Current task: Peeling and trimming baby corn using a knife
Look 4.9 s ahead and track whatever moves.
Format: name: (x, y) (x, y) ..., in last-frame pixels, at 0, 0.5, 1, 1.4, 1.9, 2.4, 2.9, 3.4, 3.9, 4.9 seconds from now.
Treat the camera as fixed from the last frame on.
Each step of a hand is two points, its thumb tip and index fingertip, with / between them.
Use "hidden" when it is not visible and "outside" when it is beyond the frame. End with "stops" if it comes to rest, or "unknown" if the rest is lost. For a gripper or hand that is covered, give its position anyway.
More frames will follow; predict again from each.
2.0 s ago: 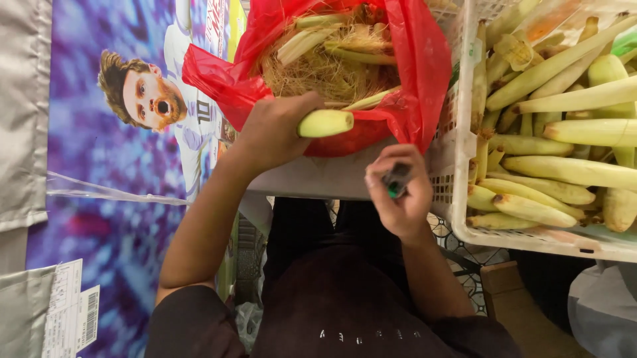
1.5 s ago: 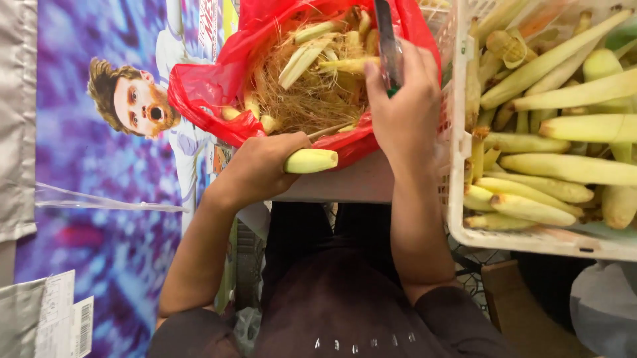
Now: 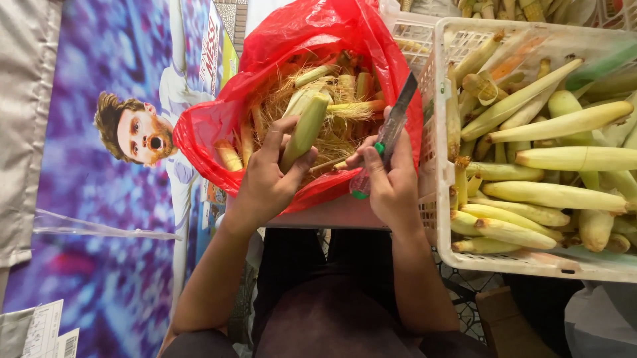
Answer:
baby corn ear in pale green husk: (304, 132) (310, 133) (304, 135) (292, 139) (296, 139) (304, 144) (299, 149) (305, 138) (299, 135) (295, 138)
utility knife with clear and green handle: (386, 134) (379, 112) (351, 138) (334, 154) (327, 149) (329, 154) (326, 152) (333, 144) (324, 139) (319, 140)
left hand: (311, 156)/(300, 120) (319, 152)/(310, 121) (310, 154)/(306, 123) (295, 148)/(296, 127) (306, 152)/(292, 127) (313, 158)/(301, 131) (307, 159)/(301, 142) (308, 158)/(297, 129) (304, 152)/(290, 124) (304, 154)/(291, 126)
right hand: (370, 148)/(384, 112) (366, 135)/(364, 110) (362, 155)/(343, 111) (327, 162)/(316, 125) (327, 155)/(319, 123) (319, 153)/(307, 116) (321, 157)/(312, 123) (331, 148)/(329, 120) (326, 144)/(322, 118) (318, 148)/(317, 119)

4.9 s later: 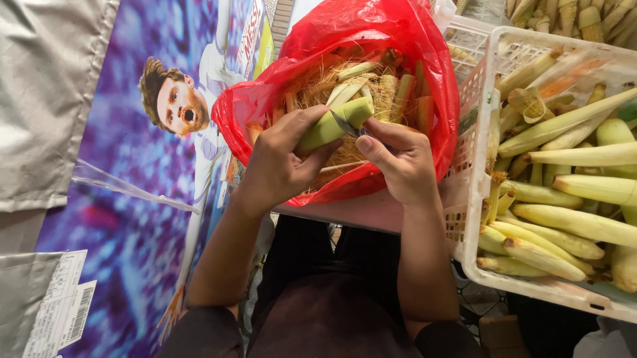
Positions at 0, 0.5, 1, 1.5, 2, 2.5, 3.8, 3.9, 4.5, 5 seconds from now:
baby corn ear in pale green husk: (333, 125) (334, 123) (337, 115) (329, 123) (321, 125) (319, 135) (335, 101) (336, 100) (344, 107) (346, 107)
utility knife with clear and green handle: (356, 131) (357, 128) (358, 125) (354, 131) (348, 131) (349, 141) (369, 133) stops
left hand: (339, 142)/(332, 112) (340, 144)/(332, 110) (338, 138)/(323, 100) (341, 151)/(323, 113) (330, 153)/(313, 112) (320, 150)/(324, 128) (331, 98)/(334, 76) (336, 102)/(338, 77) (342, 107)/(345, 87) (344, 108)/(346, 85)
right hand: (355, 139)/(358, 110) (354, 134)/(356, 105) (355, 135)/(360, 108) (353, 142)/(355, 113) (348, 145)/(351, 120) (351, 151)/(353, 126) (370, 156)/(373, 119) (370, 158)/(373, 122) (376, 156)/(376, 121) (378, 158)/(378, 122)

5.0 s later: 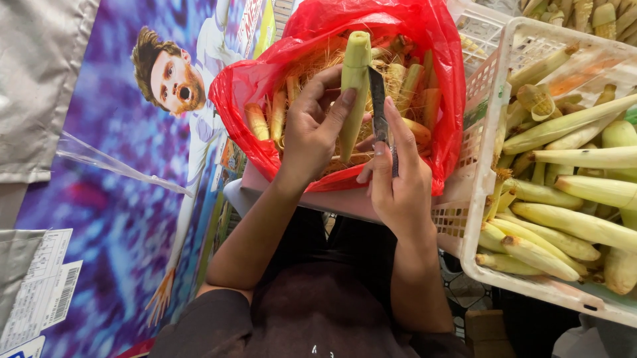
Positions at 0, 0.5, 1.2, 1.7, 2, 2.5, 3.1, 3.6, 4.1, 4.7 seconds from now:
baby corn ear in pale green husk: (353, 92) (348, 92) (337, 89) (339, 87) (329, 77) (312, 54) (340, 69) (353, 81) (353, 81) (341, 80)
utility knife with clear and green handle: (380, 121) (374, 122) (363, 127) (361, 136) (350, 143) (339, 145) (393, 87) (394, 80) (397, 85) (370, 125)
left hand: (352, 93)/(355, 69) (348, 93)/(347, 66) (337, 92)/(336, 65) (336, 90)/(336, 62) (325, 81)/(325, 53) (294, 43)/(298, 18) (329, 65)/(332, 47) (355, 98)/(345, 58) (364, 101)/(348, 60) (347, 92)/(332, 50)
right hand: (384, 148)/(386, 110) (375, 148)/(380, 109) (369, 154)/(369, 112) (367, 164)/(365, 122) (359, 170)/(353, 132) (356, 181)/(344, 142) (362, 103)/(374, 78) (367, 92)/(370, 77) (367, 98)/(373, 84) (366, 147)/(378, 108)

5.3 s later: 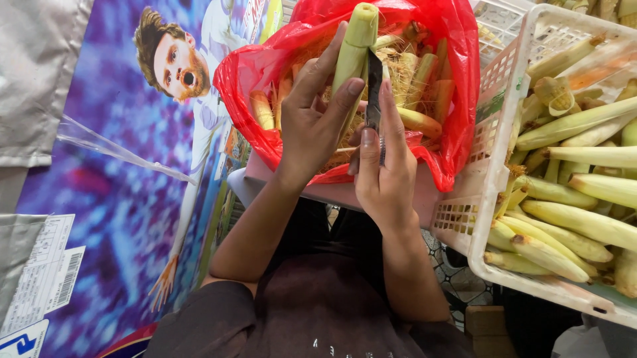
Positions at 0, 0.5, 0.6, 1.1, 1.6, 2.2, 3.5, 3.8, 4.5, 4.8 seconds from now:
baby corn ear in pale green husk: (351, 68) (350, 65) (349, 65) (348, 49) (350, 59) (351, 58) (351, 56) (350, 56) (365, 76) (361, 79)
utility knife with clear and green handle: (374, 109) (370, 109) (368, 109) (359, 133) (375, 109) (373, 106) (375, 106) (374, 106) (407, 84) (403, 74)
left hand: (359, 83)/(338, 34) (357, 81)/(336, 35) (356, 80)/(335, 34) (348, 66)/(329, 20) (346, 70)/(336, 28) (355, 74)/(337, 30) (352, 69)/(337, 24) (352, 70)/(336, 25) (358, 90)/(356, 65) (361, 107)/(360, 66)
right hand: (369, 134)/(385, 93) (365, 134)/(382, 92) (364, 135)/(380, 92) (358, 154)/(368, 112) (370, 140)/(386, 97) (369, 136)/(386, 92) (372, 137)/(388, 91) (370, 136)/(387, 91) (374, 93)/(382, 78) (375, 82)/(374, 84)

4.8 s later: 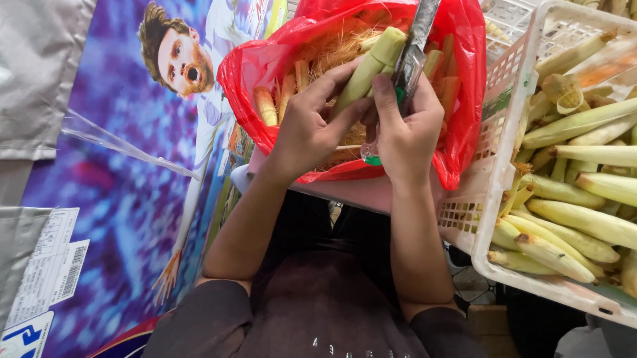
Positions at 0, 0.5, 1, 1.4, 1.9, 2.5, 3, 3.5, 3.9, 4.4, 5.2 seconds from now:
baby corn ear in pale green husk: (365, 76) (365, 75) (351, 83) (346, 87) (349, 90) (352, 91) (350, 94) (346, 108) (348, 103) (347, 106) (358, 94)
utility knife with clear and green handle: (408, 70) (410, 69) (406, 96) (385, 109) (387, 110) (386, 109) (378, 107) (376, 117) (373, 112) (373, 116) (382, 104)
left hand: (365, 104)/(365, 62) (361, 93)/(359, 60) (367, 110)/(348, 73) (350, 110)/(350, 65) (350, 113)/(344, 69) (355, 114)/(347, 70) (352, 115)/(348, 77) (349, 126)/(348, 89) (351, 122)/(344, 92) (352, 130)/(341, 90) (351, 112)/(348, 80)
right hand: (379, 78)/(378, 81) (385, 76)/(380, 79) (402, 119)/(400, 73) (389, 120)/(376, 97) (396, 117)/(377, 101) (395, 116)/(375, 102) (384, 117)/(377, 90) (385, 125)/(375, 97) (383, 123)/(377, 100) (382, 124)/(375, 102) (388, 113)/(378, 94)

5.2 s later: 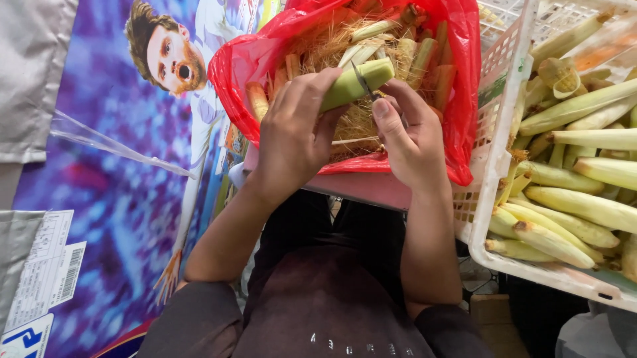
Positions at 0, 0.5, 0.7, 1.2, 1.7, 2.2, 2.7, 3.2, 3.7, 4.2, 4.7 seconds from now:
baby corn ear in pale green husk: (348, 87) (343, 92) (340, 93) (343, 92) (346, 79) (350, 76) (349, 79) (335, 73) (357, 69) (365, 66) (363, 93)
utility knife with clear and green handle: (373, 95) (369, 99) (367, 98) (368, 98) (369, 90) (372, 84) (369, 88) (378, 110) (407, 82) (407, 79) (421, 75)
left hand: (342, 105)/(337, 72) (346, 112)/(337, 74) (352, 119)/(340, 80) (342, 115)/(339, 72) (337, 98)/(339, 67) (351, 92)/(350, 63) (355, 102)/(350, 64) (343, 104)/(340, 69) (362, 91)/(358, 43) (360, 82)/(357, 51) (358, 62)/(346, 37)
right hand: (380, 104)/(370, 85) (374, 106)/(361, 84) (372, 105)/(359, 84) (374, 106)/(360, 82) (372, 96)/(360, 79) (377, 91)/(366, 80) (376, 99)/(370, 84) (379, 118)/(366, 102) (373, 78)/(370, 71) (382, 68)/(375, 73) (396, 70)/(385, 78)

